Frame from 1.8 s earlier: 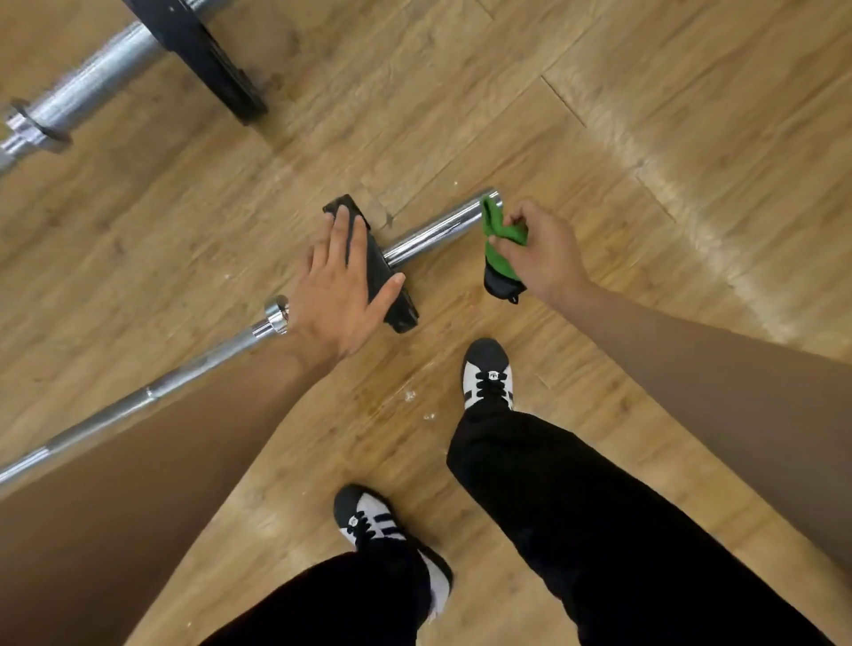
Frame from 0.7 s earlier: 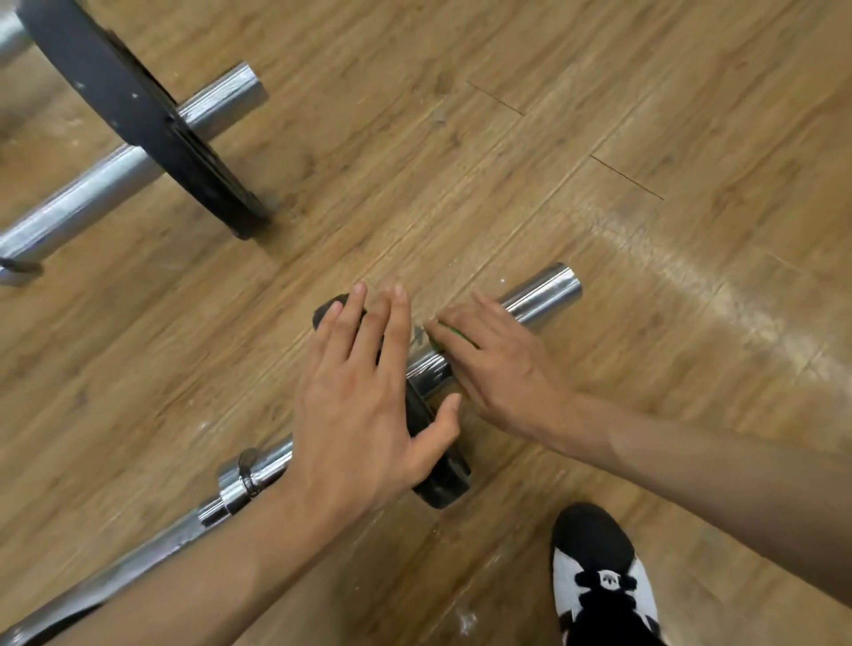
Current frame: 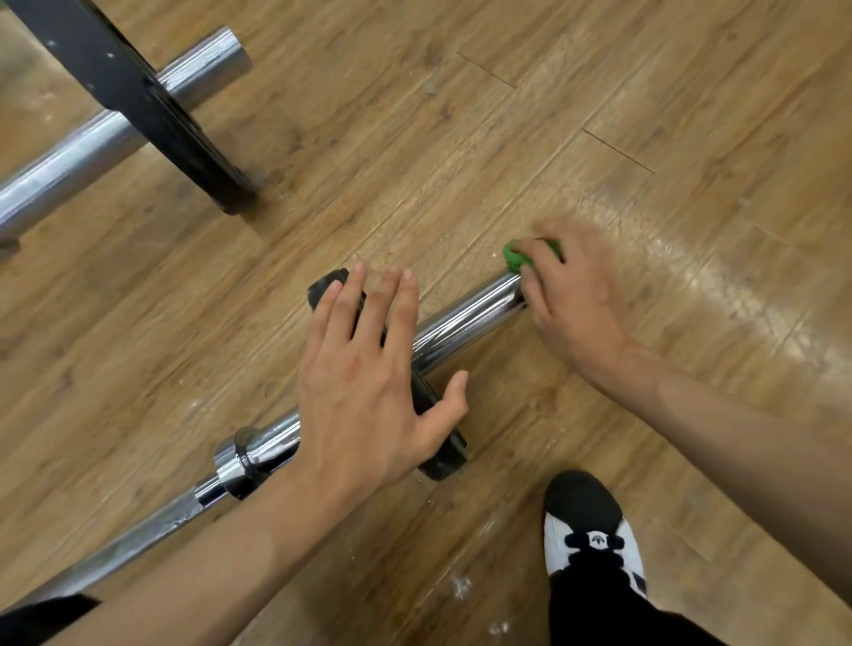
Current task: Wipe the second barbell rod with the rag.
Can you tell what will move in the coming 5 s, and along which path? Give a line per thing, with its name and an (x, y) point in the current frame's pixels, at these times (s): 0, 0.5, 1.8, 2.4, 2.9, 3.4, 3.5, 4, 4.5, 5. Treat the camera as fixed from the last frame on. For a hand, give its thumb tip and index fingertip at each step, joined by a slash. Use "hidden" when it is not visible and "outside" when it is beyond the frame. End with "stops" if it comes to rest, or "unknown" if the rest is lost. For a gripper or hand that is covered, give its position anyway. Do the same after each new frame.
green and black rag: (522, 257) (501, 267) (476, 298) (524, 237) (517, 266) (525, 268) (446, 333) (447, 353) (440, 350) (433, 347)
chrome barbell with small black plate: (421, 362) (416, 355) (410, 354) (408, 347) (426, 367) (418, 392) (406, 388) (428, 409) (338, 512) (459, 470)
left hand: (455, 361)/(393, 277) (451, 355)/(394, 273) (440, 346)/(395, 265) (440, 343)/(400, 273) (455, 386)/(420, 304) (424, 346)/(378, 272) (430, 360)/(384, 282) (455, 389)/(425, 316) (522, 470)/(482, 387) (494, 439)/(463, 370)
right hand: (533, 265)/(529, 247) (508, 270)/(498, 256) (484, 290)/(461, 257) (533, 236)/(522, 226) (521, 270)/(519, 255) (522, 285)/(511, 262) (446, 341)/(433, 313) (449, 370)/(442, 346) (457, 405)/(446, 381) (465, 394)/(454, 365)

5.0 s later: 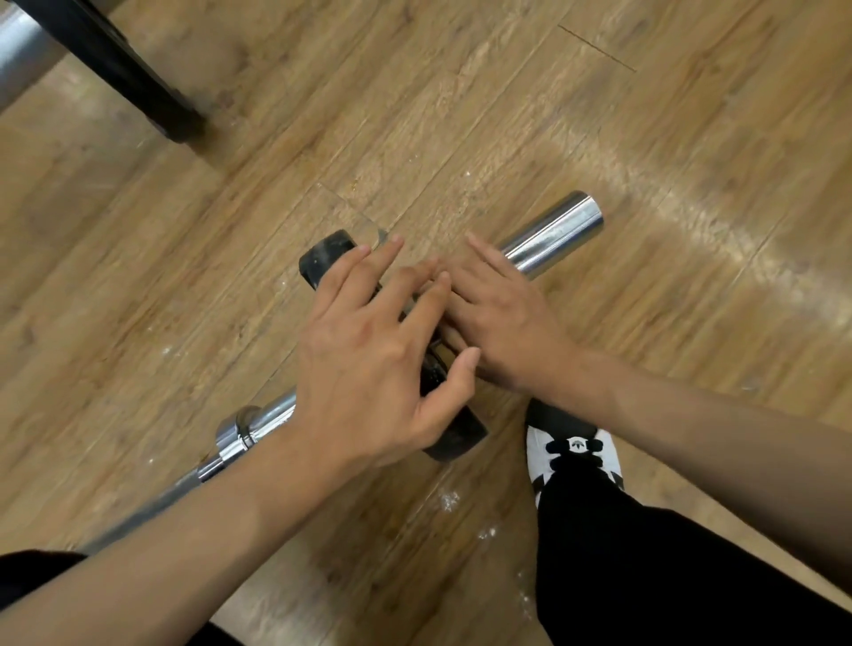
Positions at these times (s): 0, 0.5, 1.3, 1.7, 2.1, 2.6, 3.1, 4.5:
green and black rag: (405, 264) (398, 262) (344, 182) (428, 94) (448, 104) (470, 138) (504, 179) (545, 207)
chrome barbell with small black plate: (433, 373) (376, 319) (328, 213) (313, 191) (340, 211) (335, 234) (401, 320) (435, 356)
left hand: (466, 336)/(433, 276) (383, 234)/(359, 189) (346, 191)/(315, 142) (328, 150)/(308, 119) (357, 198)/(327, 156) (357, 211)/(325, 135) (430, 331)/(425, 244) (457, 353)/(452, 279)
right hand: (441, 308)/(428, 282) (419, 262)/(391, 229) (353, 181)/(340, 148) (439, 99)/(433, 78) (461, 103)/(451, 82) (488, 141)/(476, 121) (519, 186)/(504, 164) (567, 199)/(551, 197)

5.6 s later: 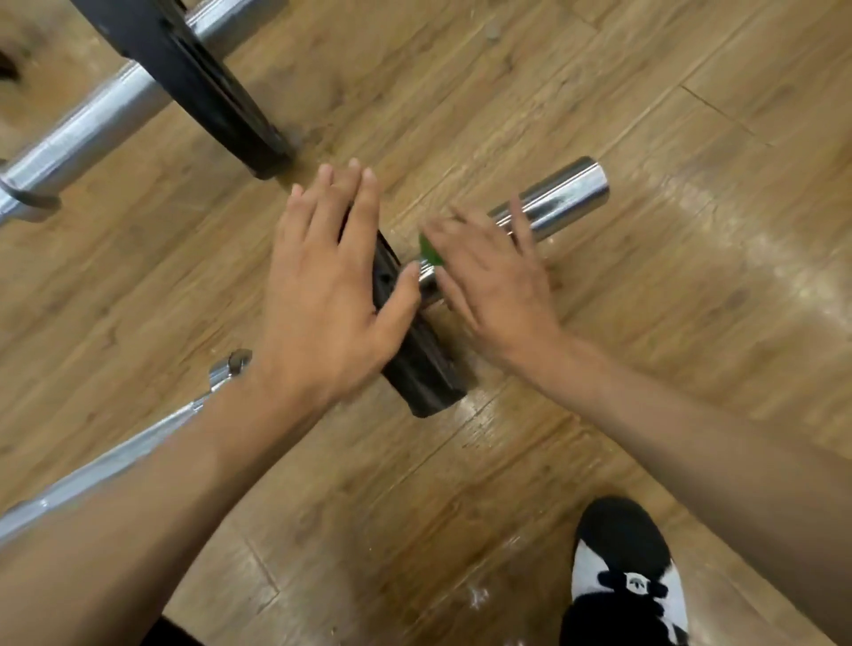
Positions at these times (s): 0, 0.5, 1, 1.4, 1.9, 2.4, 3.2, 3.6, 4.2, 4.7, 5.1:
green and black rag: (431, 249) (404, 194) (410, 174) (413, 191) (504, 205) (607, 222) (557, 332) (546, 316) (528, 290) (504, 268) (337, 457)
chrome barbell with small black plate: (406, 333) (370, 243) (369, 257) (368, 226) (275, 332) (428, 355) (487, 455) (486, 474) (437, 393) (414, 367) (284, 474)
left hand: (411, 251)/(356, 169) (408, 201)/(329, 136) (379, 173)/(324, 117) (395, 184)/(334, 131) (457, 292)/(383, 204) (463, 352)/(439, 292) (522, 463)/(500, 377) (524, 468)/(506, 388) (444, 333)/(443, 283) (400, 278)/(398, 228) (150, 496)/(187, 398)
right hand: (444, 258)/(434, 218) (410, 219)/(400, 188) (424, 201)/(404, 168) (421, 191)/(412, 164) (402, 241)/(397, 219) (577, 252)/(573, 235) (569, 337)/(565, 324) (491, 377)/(488, 357) (526, 289)/(528, 278) (464, 262)/(502, 241) (276, 467)/(343, 390)

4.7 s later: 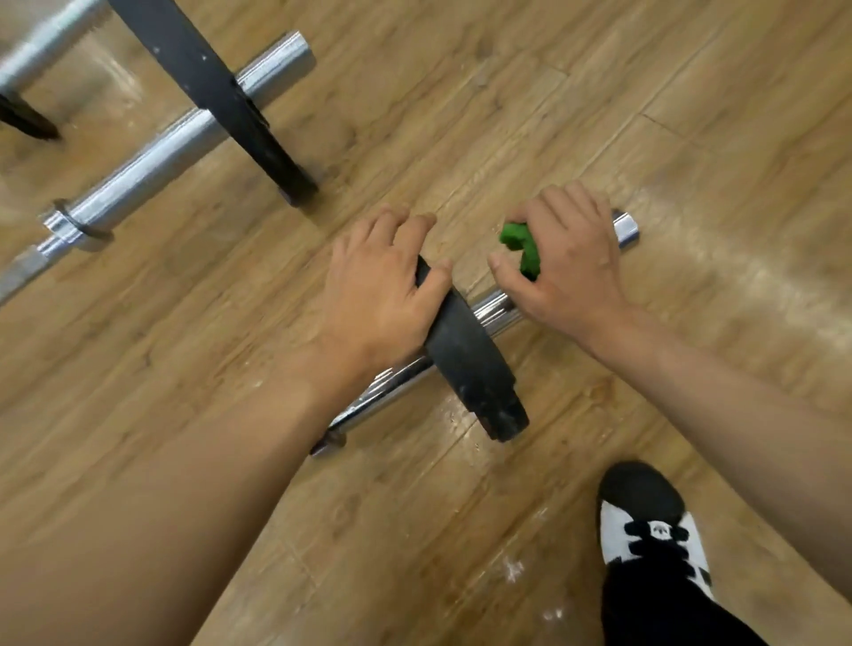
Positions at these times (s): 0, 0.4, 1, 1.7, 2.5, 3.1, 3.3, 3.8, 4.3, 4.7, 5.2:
green and black rag: (520, 248) (423, 366) (325, 424) (327, 376) (333, 342) (339, 368) (327, 396) (333, 390) (339, 384) (317, 361) (291, 335)
chrome barbell with small black plate: (453, 333) (356, 419) (399, 386) (399, 349) (322, 378) (339, 398) (411, 381) (425, 417) (342, 413) (318, 362) (361, 306)
left hand: (444, 253)/(430, 224) (248, 438)/(257, 373) (286, 446)/(269, 409) (281, 421)/(238, 397) (264, 399)/(232, 387) (277, 428)/(240, 411) (289, 448)/(250, 425) (303, 481)/(257, 445) (284, 444)/(247, 411) (275, 413)/(243, 375) (264, 386)/(235, 360)
right hand: (489, 243)/(516, 228) (377, 375)/(422, 317) (309, 435)/(331, 393) (291, 378)/(332, 350) (301, 345)/(335, 328) (329, 373)/(346, 355) (299, 394)/(339, 386) (326, 468)/(345, 425) (336, 386)/(353, 357) (313, 321)/(345, 315) (281, 336)/(298, 307)

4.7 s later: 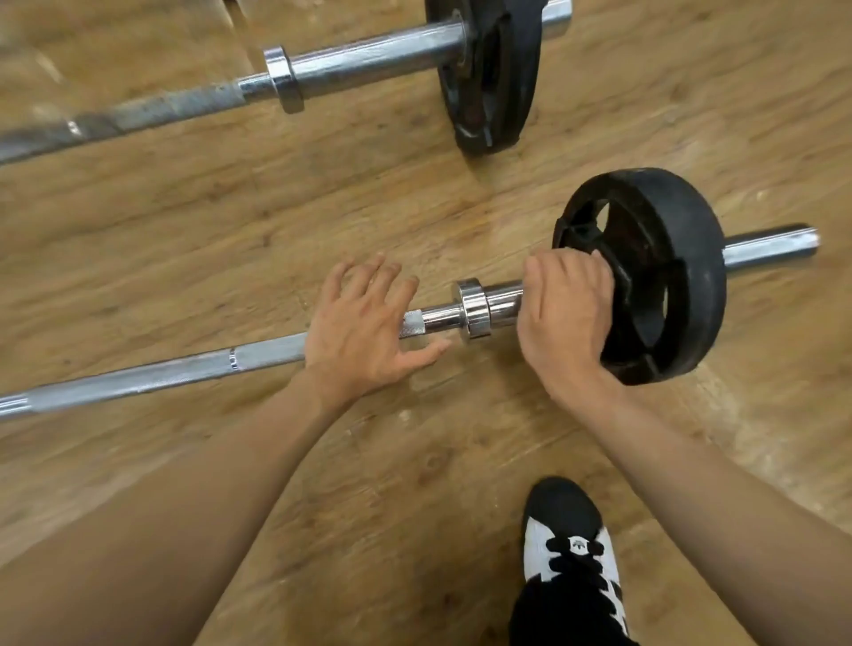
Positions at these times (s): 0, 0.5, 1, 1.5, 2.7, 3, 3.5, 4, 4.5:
green and black rag: (513, 299) (489, 265) (510, 251) (542, 243) (552, 271) (555, 279) (558, 303) (562, 328) (565, 354)
chrome barbell with small black plate: (503, 301) (574, 263) (486, 280) (502, 273) (565, 257) (514, 306) (612, 358) (620, 393) (536, 396)
left hand: (447, 333)/(400, 288) (439, 304)/(393, 272) (438, 302)/(391, 272) (438, 294)/(390, 266) (442, 300)/(400, 261) (452, 340)/(410, 288) (466, 414)/(427, 342) (468, 444)/(438, 373) (465, 429)/(433, 366)
right hand: (543, 256)/(537, 268) (493, 260)/(497, 242) (506, 260)/(510, 237) (537, 249)/(550, 224) (484, 238)/(481, 246) (553, 289)/(555, 265) (516, 329)/(505, 339) (512, 386)/(503, 370) (575, 360)/(564, 341)

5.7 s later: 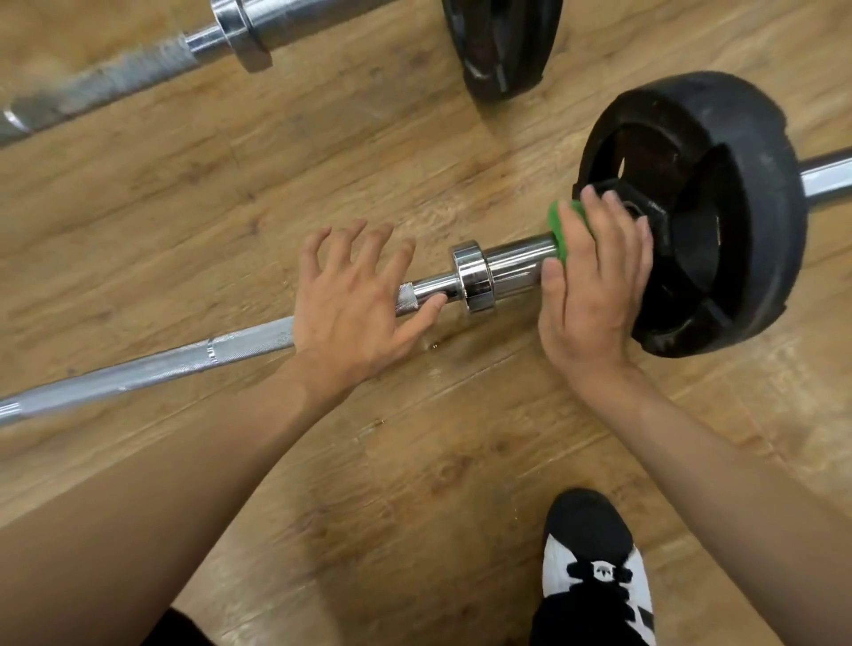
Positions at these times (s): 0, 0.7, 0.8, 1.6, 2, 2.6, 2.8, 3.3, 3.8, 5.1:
green and black rag: (564, 226) (531, 237) (556, 225) (471, 308) (482, 360) (454, 299) (449, 263) (446, 246) (422, 191) (461, 369)
chrome barbell with small black plate: (522, 262) (496, 260) (508, 255) (593, 330) (593, 366) (579, 273) (560, 263) (543, 219) (546, 191) (615, 377)
left hand: (436, 287)/(396, 242) (434, 275)/(396, 231) (434, 275)/(396, 231) (438, 352)/(415, 307) (441, 379)/(415, 319) (417, 296)/(399, 255) (415, 281)/(385, 242) (402, 239)/(375, 233) (396, 220)/(373, 219) (450, 402)/(428, 344)
right hand: (568, 241)/(580, 197) (509, 272)/(526, 211) (538, 247)/(564, 196) (435, 309)/(449, 305) (455, 409)/(466, 348) (413, 247)/(431, 246) (443, 282)/(439, 261) (440, 264)/(452, 211) (413, 168)/(427, 196) (475, 377)/(466, 360)

